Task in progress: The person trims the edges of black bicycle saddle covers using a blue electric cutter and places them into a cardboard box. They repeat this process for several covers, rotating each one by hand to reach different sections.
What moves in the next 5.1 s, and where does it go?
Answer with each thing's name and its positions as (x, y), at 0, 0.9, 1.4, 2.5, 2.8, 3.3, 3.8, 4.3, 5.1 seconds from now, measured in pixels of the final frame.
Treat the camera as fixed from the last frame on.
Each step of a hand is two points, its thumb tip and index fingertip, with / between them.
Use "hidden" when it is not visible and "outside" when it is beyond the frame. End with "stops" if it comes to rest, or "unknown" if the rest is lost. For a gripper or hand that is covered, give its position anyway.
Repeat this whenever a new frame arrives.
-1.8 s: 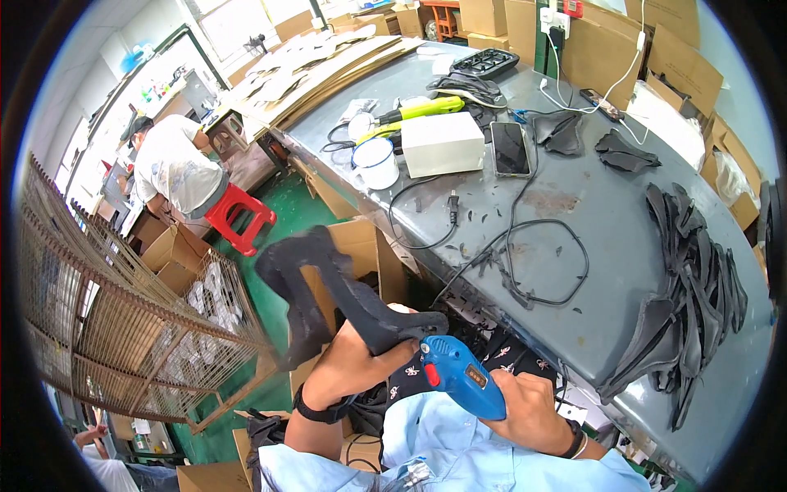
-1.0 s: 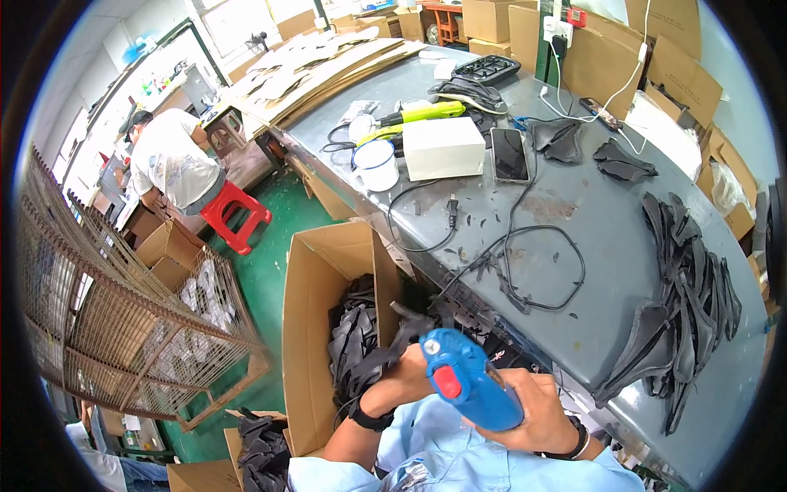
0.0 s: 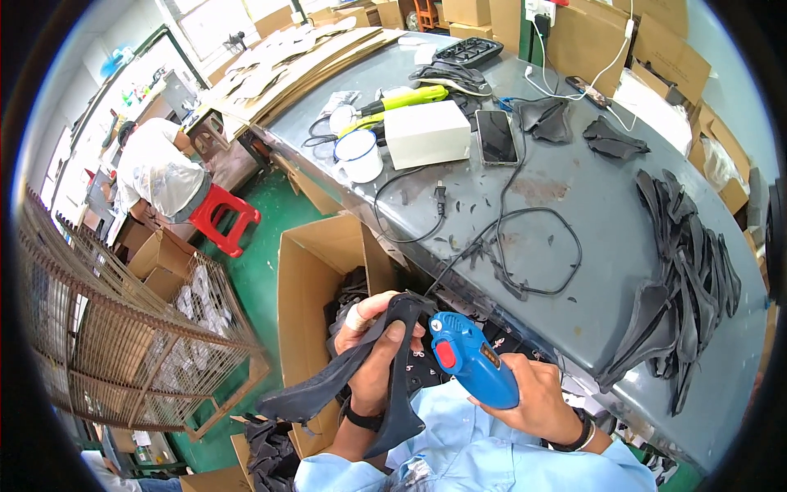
blue electric cutter: (473, 358) (467, 372) (458, 381) (465, 365) (461, 364) (459, 371) (481, 347) (519, 292) (474, 355)
black saddle cover: (363, 365) (290, 328) (305, 318) (362, 350) (363, 355) (373, 346) (426, 369) (432, 352) (358, 329)
left hand: (398, 326)/(393, 296) (395, 343)/(406, 326) (425, 355)/(439, 333) (377, 334)/(357, 303) (387, 338)/(362, 308) (404, 341)/(398, 310) (447, 389)/(451, 350) (462, 359)/(466, 325) (368, 345)/(376, 314)
right hand: (474, 403)/(497, 361) (489, 407)/(495, 371) (480, 415)/(484, 378) (465, 413)/(487, 372) (465, 407)/(485, 370) (477, 406)/(487, 371) (477, 399)/(498, 355) (488, 353)/(523, 311) (474, 393)/(498, 357)

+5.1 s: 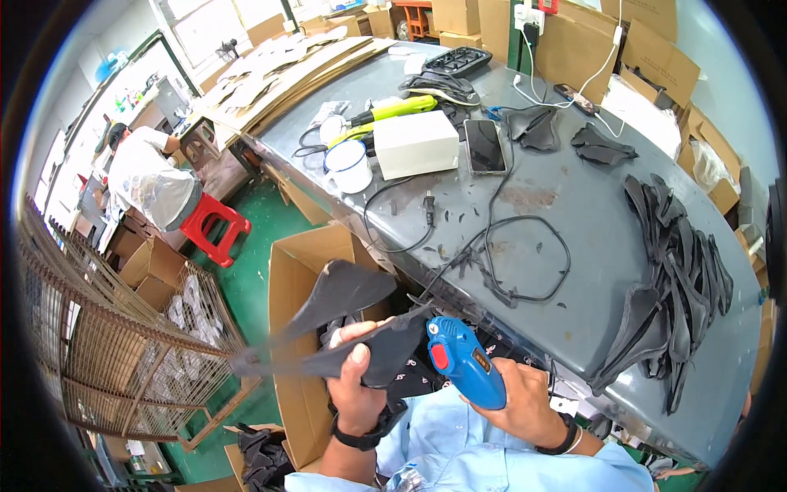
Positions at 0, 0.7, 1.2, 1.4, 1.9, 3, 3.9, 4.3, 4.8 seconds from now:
blue electric cutter: (466, 362) (462, 371) (488, 353) (478, 359) (440, 417) (553, 306) (462, 368) (513, 283) (507, 294)
black saddle cover: (350, 338) (329, 324) (313, 338) (331, 348) hidden hidden hidden hidden hidden
black saddle cover: (633, 335) (633, 335) (633, 335) (633, 335) (633, 335) (474, 352) (421, 307) (465, 363) (413, 355)
left hand: (360, 353)/(368, 323) (381, 345)/(389, 327) (304, 345)/(310, 342) (334, 369)/(340, 369) (574, 332)/(569, 327) (447, 335)/(470, 328) (419, 372)/(399, 329) (440, 360)/(435, 338) (431, 352)/(469, 321)
right hand: (467, 399)/(489, 364) (477, 402)/(488, 371) (482, 391)/(505, 360) (475, 397)/(495, 365) (465, 445)/(480, 409) (524, 354)/(554, 328) (456, 415)/(488, 372) (491, 347)/(521, 301) (485, 363)/(512, 309)

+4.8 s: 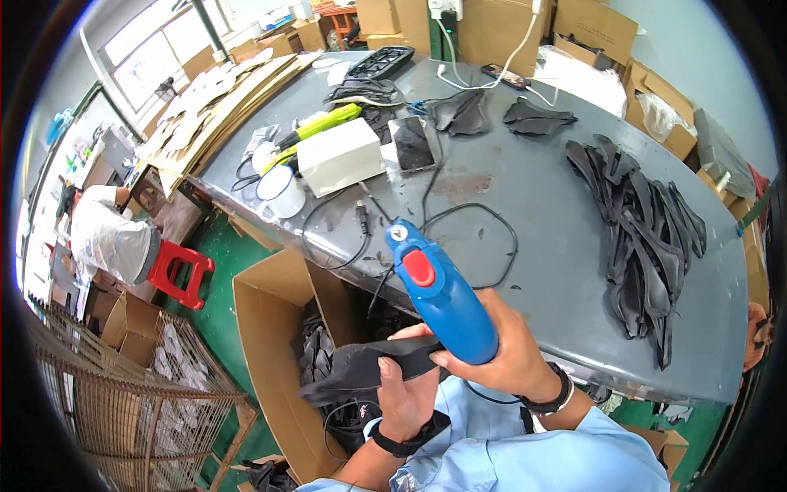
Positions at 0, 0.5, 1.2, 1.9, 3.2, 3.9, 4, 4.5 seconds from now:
blue electric cutter: (443, 293) (415, 375) (420, 367) (418, 372) (414, 387) (420, 376) (412, 399) (429, 365)
black saddle cover: (369, 367) (297, 391) (270, 379) (279, 389) (328, 361) (348, 338) (323, 354) (318, 395)
left hand: (375, 364)/(411, 326) (288, 401)/(285, 340) (309, 347)/(313, 319) (323, 351)/(309, 326) (388, 342)/(389, 323) (374, 379)/(388, 332) (308, 336)/(309, 299) (334, 346)/(322, 321)
right hand: (435, 366)/(451, 306) (420, 419)/(440, 371) (440, 403)/(444, 365) (429, 413)/(443, 373) (425, 435)/(432, 387) (435, 420)/(433, 373) (437, 433)/(433, 390) (438, 405)/(454, 365)

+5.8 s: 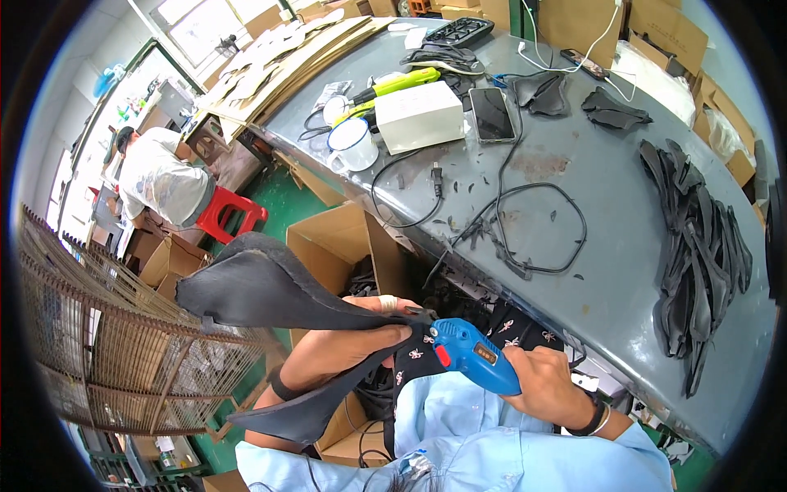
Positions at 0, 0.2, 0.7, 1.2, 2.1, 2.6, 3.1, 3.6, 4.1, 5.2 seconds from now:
blue electric cutter: (475, 355) (470, 360) (477, 344) (475, 345) (466, 347) (464, 357) (488, 301) (539, 263) (515, 278) (472, 332)
black saddle cover: (280, 307) (294, 318) (343, 304) (359, 320) (369, 335) (393, 327) (450, 363) (470, 356) (464, 363) (351, 316)
left hand: (408, 326)/(420, 310) (416, 333)/(425, 314) (398, 307)/(397, 251) (377, 298)/(349, 269) (400, 315)/(379, 294) (421, 334)/(433, 308) (487, 372)/(472, 338) (490, 371)/(469, 343) (456, 318)/(456, 325) (350, 337)/(355, 296)
right hand: (499, 389)/(503, 356) (497, 391)/(500, 360) (493, 381)/(502, 345) (486, 382)/(502, 348) (484, 381)/(494, 348) (479, 391)/(491, 359) (481, 361)/(504, 310) (519, 329)/(537, 285) (502, 342)/(517, 289) (464, 376)/(495, 334)

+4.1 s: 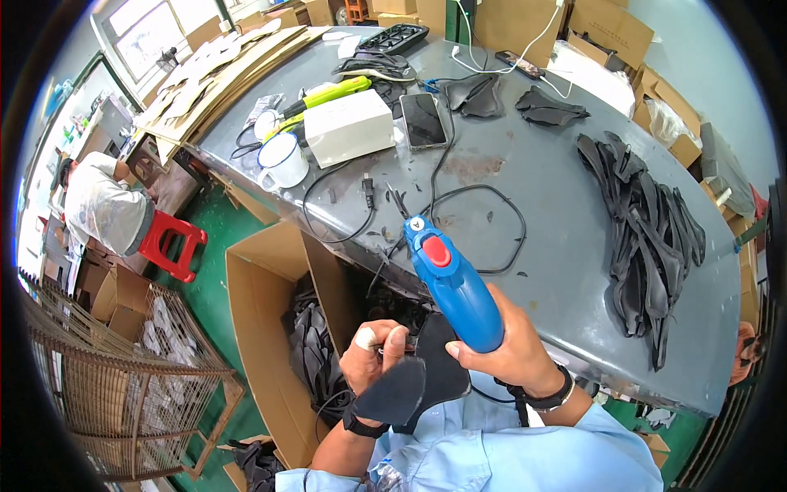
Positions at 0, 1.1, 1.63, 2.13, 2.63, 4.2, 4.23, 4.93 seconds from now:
blue electric cutter: (455, 284) (419, 342) (424, 347) (420, 356) (440, 333) (535, 339) (536, 338) (573, 262)
black saddle cover: (416, 375) (292, 342) (273, 323) (253, 317) (267, 344) hidden hidden hidden
black saddle cover: (594, 162) (594, 162) (594, 162) (594, 162) hidden (619, 165) (623, 167) (529, 273)
left hand: (400, 331)/(401, 338) (294, 363)/(294, 320) (284, 337)/(295, 307) (315, 339)/(319, 314) (263, 344)/(268, 341) (591, 209)/(586, 212) (588, 211)/(583, 214) (440, 371)/(443, 354)
right hand: (450, 350)/(459, 295) (418, 387)/(443, 342) (434, 384)/(451, 346) (436, 388)/(446, 355) (439, 378)/(457, 339) (521, 367)/(546, 339) (520, 367)/(547, 338) (540, 294)/(561, 288)

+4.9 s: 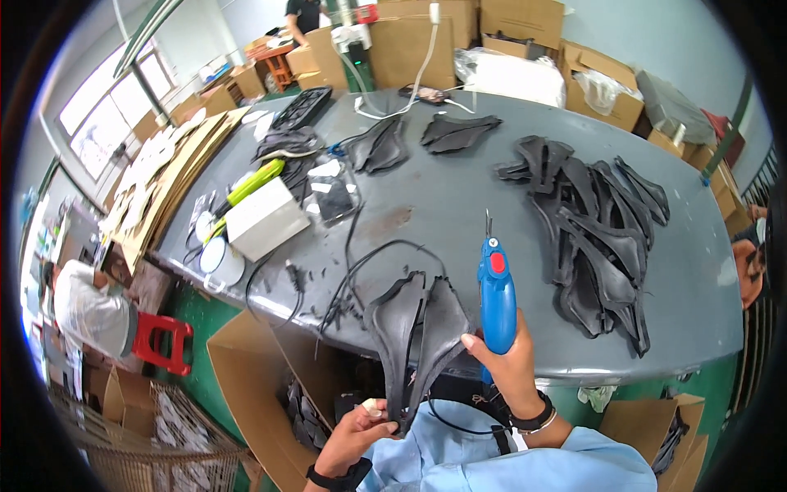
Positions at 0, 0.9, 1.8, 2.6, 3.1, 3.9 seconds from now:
blue electric cutter: (497, 295) (447, 295) (419, 313) (415, 319) (410, 327) (358, 410)
black saddle cover: (416, 338) (331, 367) (279, 432) (290, 438) (282, 429) (190, 403)
left hand: (396, 424)/(397, 407) (379, 429)/(372, 416) (318, 410)/(327, 392) (327, 422)/(327, 399) (309, 412)/(325, 393) (279, 442)/(294, 375)
right hand: (466, 338)/(492, 323) (417, 351)/(451, 321) (405, 376)/(424, 336) (407, 377)/(423, 343) (399, 386)/(419, 351) (370, 450)/(381, 405)

